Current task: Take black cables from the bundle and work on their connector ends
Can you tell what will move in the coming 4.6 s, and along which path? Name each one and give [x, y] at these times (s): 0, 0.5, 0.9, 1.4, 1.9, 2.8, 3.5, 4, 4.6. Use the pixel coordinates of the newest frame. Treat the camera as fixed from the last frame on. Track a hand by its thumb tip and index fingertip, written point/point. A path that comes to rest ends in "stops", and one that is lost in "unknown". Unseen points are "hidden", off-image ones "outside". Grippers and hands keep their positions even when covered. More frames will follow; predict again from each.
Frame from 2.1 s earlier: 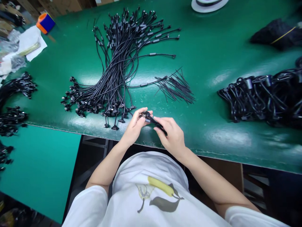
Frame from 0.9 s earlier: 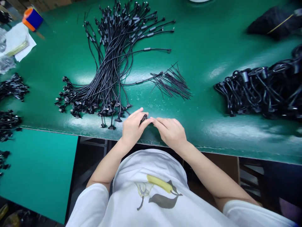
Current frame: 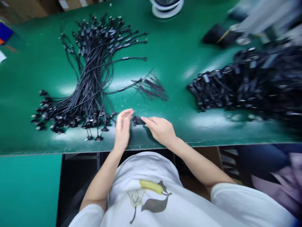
black cable with connectors: [140, 121] [193, 94] [189, 102] stops
black cable with connectors: hidden hidden [91, 111] outside [101, 141] [112, 152] [120, 138] [128, 150] [134, 145]
left hand: [126, 117]/[129, 111] [103, 133]/[98, 123] [93, 134]/[102, 131] outside [50, 175]/[60, 158] [100, 143]/[109, 137] [132, 145]/[126, 136] [132, 148]/[137, 151] [136, 142]/[141, 147]
right hand: [148, 124]/[143, 117] [192, 101]/[194, 97] [125, 121]/[116, 110] [4, 104]/[25, 106] [110, 133]/[114, 132] [134, 154]/[134, 156] [120, 131]/[118, 132] [116, 125]/[118, 130] [126, 114]/[128, 123]

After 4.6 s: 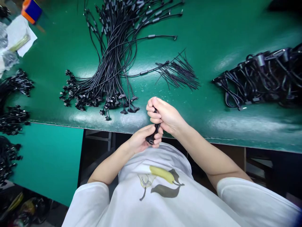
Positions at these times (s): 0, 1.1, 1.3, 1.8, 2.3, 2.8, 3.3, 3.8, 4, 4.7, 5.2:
black cable with connectors: [155, 128] [145, 114] [140, 113] [143, 112] [149, 111] [149, 116] [152, 114] [144, 107] [143, 119] [142, 115] [143, 124]
thin black twist tie: hidden hidden hidden [170, 84] [148, 119] [148, 116] [147, 113] [147, 109] [146, 111] [143, 116] hidden
left hand: [158, 125]/[161, 132] [147, 119]/[147, 124] [142, 120]/[145, 123] [144, 119]/[149, 118] [148, 118]/[152, 112] [150, 119]/[151, 120] [149, 116]/[154, 113] [145, 120]/[155, 124] [145, 115]/[152, 110] [143, 118]/[150, 113] [148, 118]/[151, 124]
right hand: [152, 94]/[151, 105] [168, 79]/[170, 80] [170, 81]/[171, 82] [176, 86]/[176, 86] [154, 122]/[152, 124] [156, 123]/[146, 123] unknown

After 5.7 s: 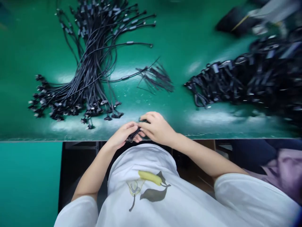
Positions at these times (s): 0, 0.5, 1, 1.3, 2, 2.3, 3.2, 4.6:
black cable with connectors: [136, 132] [207, 83] hidden hidden hidden hidden hidden hidden
black cable with connectors: hidden hidden hidden [71, 91] [89, 124] [119, 114] [109, 129] [126, 129]
left hand: [140, 125]/[142, 126] [113, 112]/[113, 104] [60, 102]/[63, 100] [60, 112]/[66, 109] [37, 140]/[51, 133] [102, 129]/[112, 131] [101, 122]/[110, 123] [129, 127]/[132, 128]
right hand: [141, 129]/[138, 126] [206, 92]/[208, 81] [163, 101]/[155, 91] [112, 105]/[102, 90] [125, 117]/[129, 115] [139, 97]/[145, 95] [123, 141]/[124, 143] [121, 100]/[127, 109]

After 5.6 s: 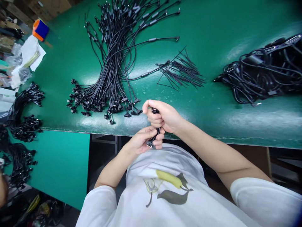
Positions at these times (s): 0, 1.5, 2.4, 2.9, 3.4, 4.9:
black cable with connectors: [155, 129] [166, 117] [148, 111] [155, 108] [155, 121] [146, 108]
thin black twist tie: hidden hidden [168, 74] [152, 113] hidden [149, 113]
left hand: [159, 131]/[162, 133] [160, 123]/[161, 128] [149, 115]/[150, 111] [152, 115]/[156, 118] [158, 120]/[153, 125] [150, 123]/[157, 125]
right hand: [147, 102]/[146, 111] [167, 98]/[160, 107] [170, 78]/[167, 77] [157, 117]/[155, 118] [156, 123]/[159, 127] [150, 111]/[153, 116]

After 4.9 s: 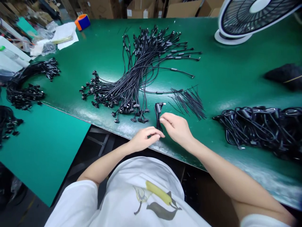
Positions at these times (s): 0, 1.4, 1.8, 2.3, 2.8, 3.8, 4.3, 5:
black cable with connectors: [158, 117] [160, 137] [255, 116] [175, 131] [174, 131] [180, 129] hidden hidden
left hand: [159, 131]/[162, 135] [165, 128]/[165, 137] [142, 115]/[142, 113] [170, 132]/[170, 123] [165, 132]/[169, 123] [151, 121]/[153, 119] [109, 98]/[108, 93] [115, 81]/[117, 83]
right hand: [160, 122]/[161, 127] [166, 137]/[170, 137] [259, 125]/[261, 119] [184, 141]/[180, 138] [184, 142]/[180, 138] [183, 130]/[176, 136] unknown

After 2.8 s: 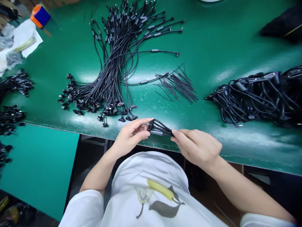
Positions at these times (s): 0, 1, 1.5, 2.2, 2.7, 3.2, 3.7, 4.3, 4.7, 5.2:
black cable with connectors: [160, 128] [167, 123] hidden hidden hidden hidden hidden hidden hidden hidden
black cable with connectors: hidden hidden hidden [94, 75] [78, 54] [11, 50] [2, 108] [129, 119] [110, 108] [131, 132]
left hand: [150, 133]/[153, 121] [134, 122]/[137, 118] [89, 104]/[88, 98] [91, 83]/[95, 84] [76, 82]/[81, 85] outside outside [97, 139]/[109, 143] [88, 123]/[94, 114] [132, 139]/[138, 140]
right hand: [173, 137]/[169, 133] [170, 125]/[164, 132] unknown

